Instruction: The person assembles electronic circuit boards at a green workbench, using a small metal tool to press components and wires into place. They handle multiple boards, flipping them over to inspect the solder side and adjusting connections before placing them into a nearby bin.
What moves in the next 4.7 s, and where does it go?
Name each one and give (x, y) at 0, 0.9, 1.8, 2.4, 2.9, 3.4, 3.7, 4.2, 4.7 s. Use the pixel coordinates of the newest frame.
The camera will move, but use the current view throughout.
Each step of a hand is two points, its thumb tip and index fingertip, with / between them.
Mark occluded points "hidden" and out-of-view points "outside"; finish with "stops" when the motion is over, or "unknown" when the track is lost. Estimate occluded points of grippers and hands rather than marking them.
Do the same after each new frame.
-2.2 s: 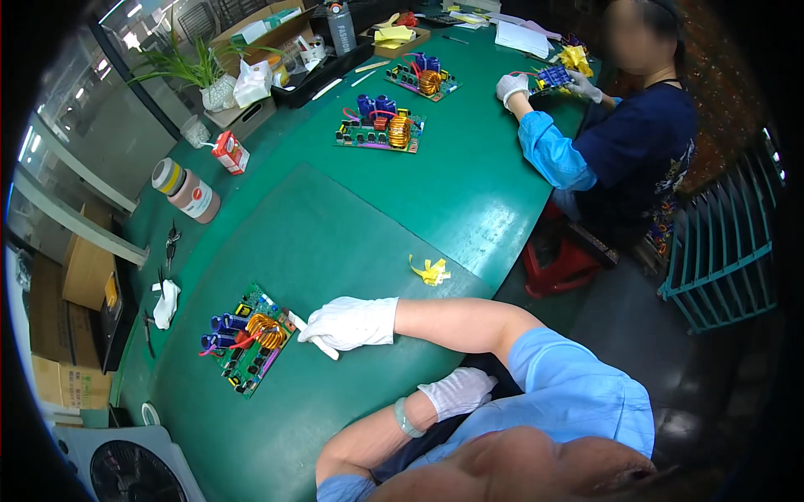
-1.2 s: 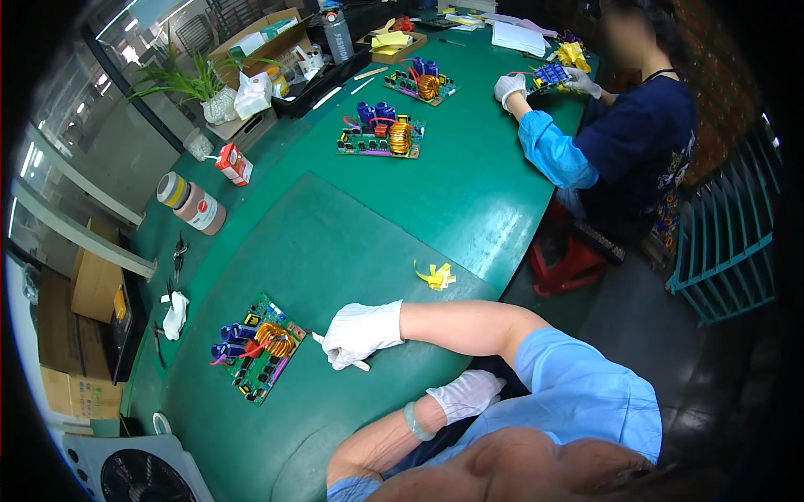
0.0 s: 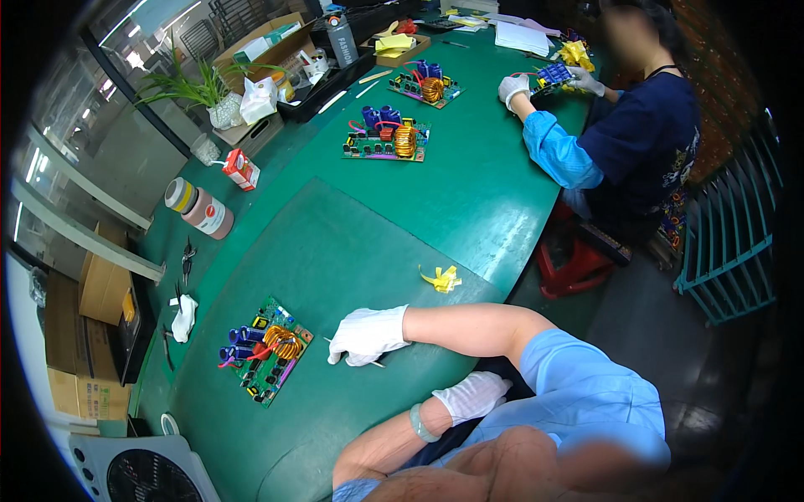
right hand: (355, 359)/(340, 361) (354, 367)/(341, 367) (354, 366)/(344, 365) (346, 358)/(338, 364) (346, 359)/(340, 364) (350, 360)/(341, 365) (360, 364)/(342, 370) (363, 370)/(344, 381) (363, 371)/(349, 381)

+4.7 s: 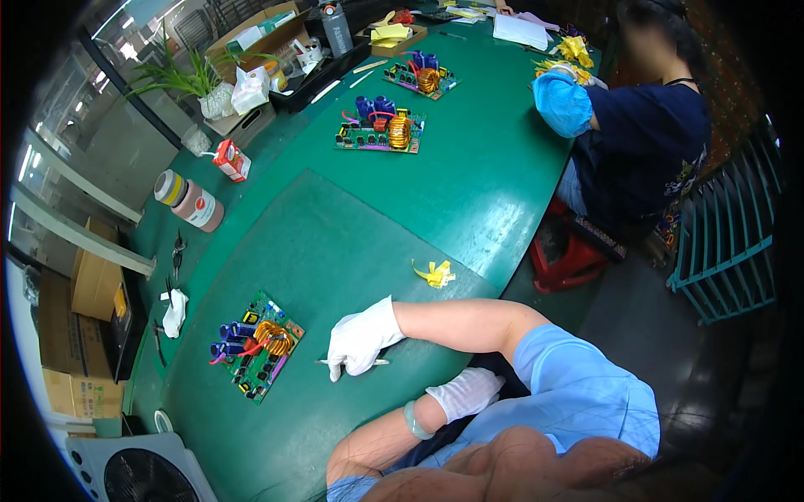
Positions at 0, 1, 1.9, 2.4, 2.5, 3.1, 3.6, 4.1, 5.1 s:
green circuit board with copper coil: (260, 346) (260, 346) (260, 346) (257, 344) (255, 348) (223, 372) (232, 366) (234, 365) (239, 362)
small flat metal knife: (352, 361) (348, 348) (360, 343) (354, 342) stops
left hand: (497, 393)/(497, 385) (443, 376)/(454, 375) (313, 341)/(315, 337) (294, 325)/(264, 321) (282, 326)/(256, 323) (201, 396)/(190, 383) (213, 390)/(199, 378) (217, 387)/(200, 377) (222, 384)/(207, 374)
right hand: (356, 367)/(342, 377) (352, 355)/(354, 358) (358, 357)/(348, 360) (357, 352)/(350, 358) stops

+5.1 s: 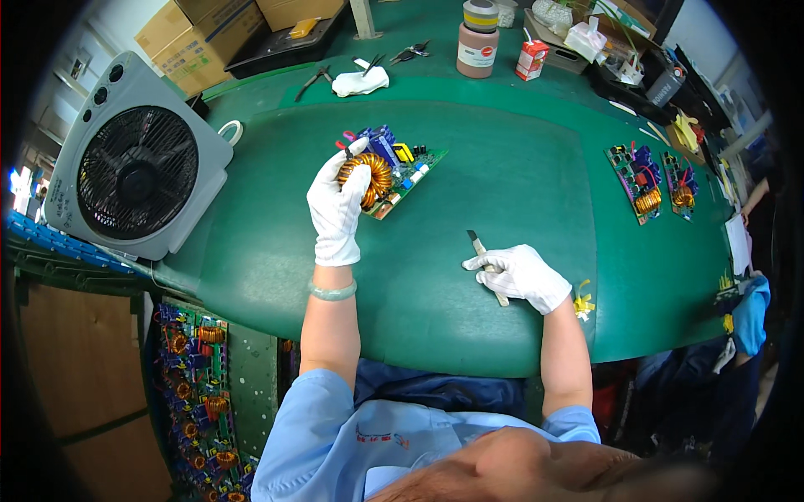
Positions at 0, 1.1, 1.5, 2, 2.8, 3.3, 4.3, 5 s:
small flat metal knife: (487, 267) (473, 259) (474, 264) (472, 261) (473, 258) (470, 258) (476, 267) (474, 267)
right hand: (484, 278)/(471, 269) (466, 275)/(460, 256) (469, 279)/(462, 262) (468, 277)/(461, 263) (469, 273)/(458, 254) (458, 283)/(453, 256) (470, 278)/(454, 254) (468, 277)/(453, 254)

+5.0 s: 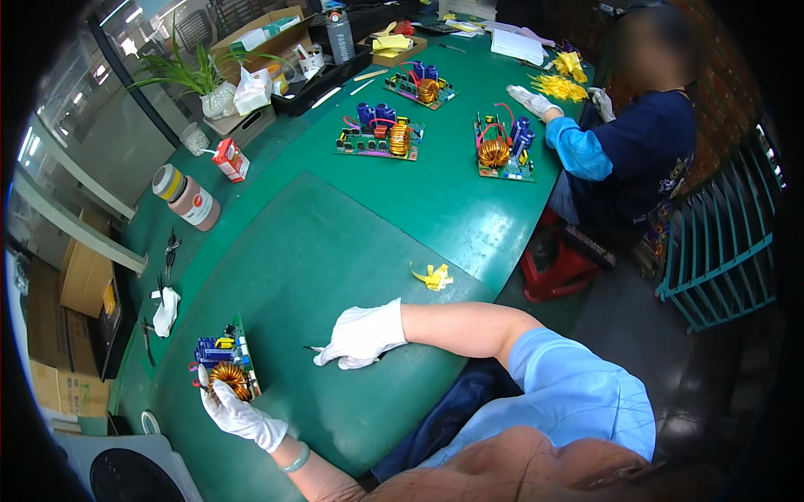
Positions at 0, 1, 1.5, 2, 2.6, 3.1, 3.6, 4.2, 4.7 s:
left hand: (211, 383)/(200, 371) (212, 383)/(201, 373) (219, 380)/(205, 370) (199, 394)/(192, 381) (206, 391)/(195, 380) (215, 380)/(202, 372) stops

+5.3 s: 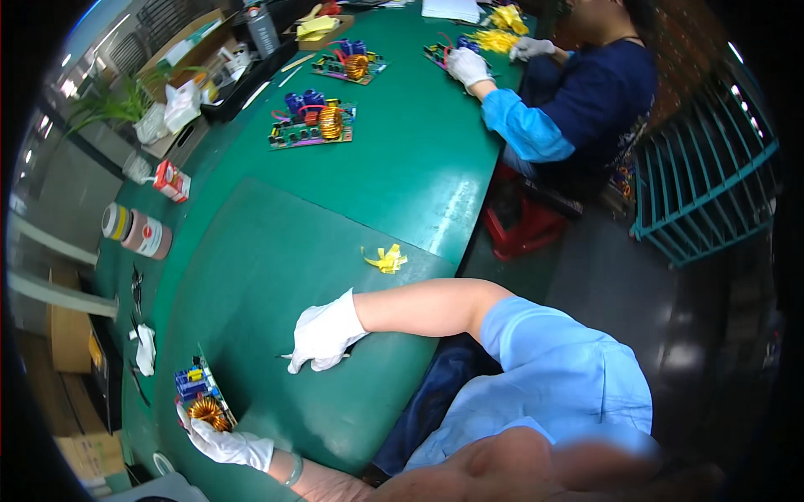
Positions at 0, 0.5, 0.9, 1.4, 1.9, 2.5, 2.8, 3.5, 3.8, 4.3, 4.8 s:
green circuit board with copper coil: (205, 395) (206, 388) (215, 378) (207, 386) (228, 425) (234, 410) (258, 373) (262, 351) (287, 338) (358, 284) (439, 196)
small flat metal knife: (314, 356) (312, 357) (315, 351) (312, 342) (313, 335) (250, 324) (277, 337) (276, 352) hidden hidden hidden
left hand: (191, 422)/(179, 407) (191, 407)/(181, 398) (221, 379)/(205, 381) (235, 366)/(214, 366) (244, 448)/(228, 443) (253, 412)/(231, 416) (285, 363)/(258, 356) (181, 367)/(196, 379) (209, 378)/(211, 367) (218, 379)/(220, 370) (223, 379)/(224, 370)
right hand: (321, 364)/(298, 370) (318, 363)/(295, 373) (320, 355)/(297, 366) (316, 352)/(299, 357) (316, 342)/(298, 343) (264, 347)/(236, 298) (272, 343)/(263, 334) (283, 362)/(274, 336) (322, 354)/(295, 331) (402, 292)/(419, 268) (472, 222)/(484, 170)

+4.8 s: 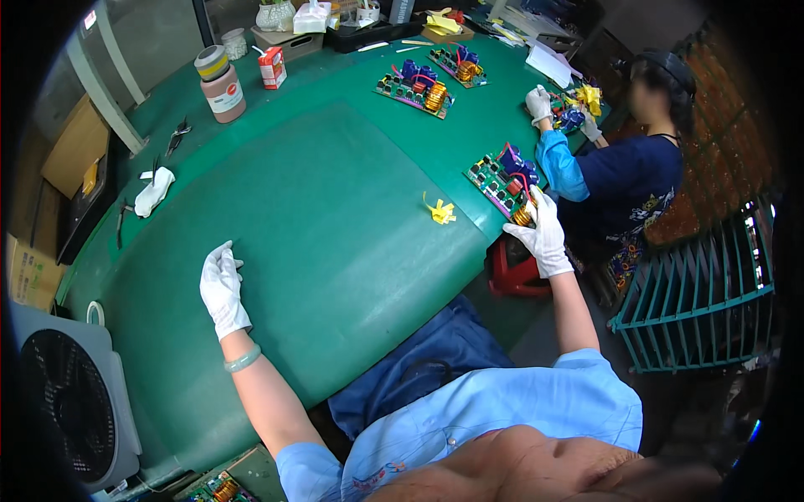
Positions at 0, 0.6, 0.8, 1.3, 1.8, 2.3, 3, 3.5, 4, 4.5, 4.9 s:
green circuit board with copper coil: (507, 183) (484, 185) stops
green circuit board with copper coil: (416, 90) (416, 90) (410, 85) (370, 118) (267, 256) (282, 266) (283, 264) (280, 263) (289, 250) (291, 250) (292, 262)
small flat metal knife: hidden hidden hidden hidden (344, 169) (346, 171) (352, 181) (352, 180) (346, 182) (349, 185) (352, 162)
left hand: (225, 250)/(229, 244) (232, 251)/(235, 246) (232, 252)/(234, 247) (243, 247)/(241, 242) (267, 266)/(247, 240) (280, 269)/(267, 258) (251, 264)/(245, 256) (235, 249)/(248, 243) (269, 289)/(276, 279) (282, 297)/(284, 286) (267, 274)/(243, 247)
right hand: (509, 225)/(536, 189) (451, 108)/(448, 90) (435, 108)/(433, 84) (399, 145)/(396, 115) (322, 177)/(314, 165) (323, 197)/(316, 187) (332, 204)/(325, 205) (340, 202)/(329, 208) (344, 205)/(342, 218) (347, 205)/(351, 222) (333, 185)/(320, 184)

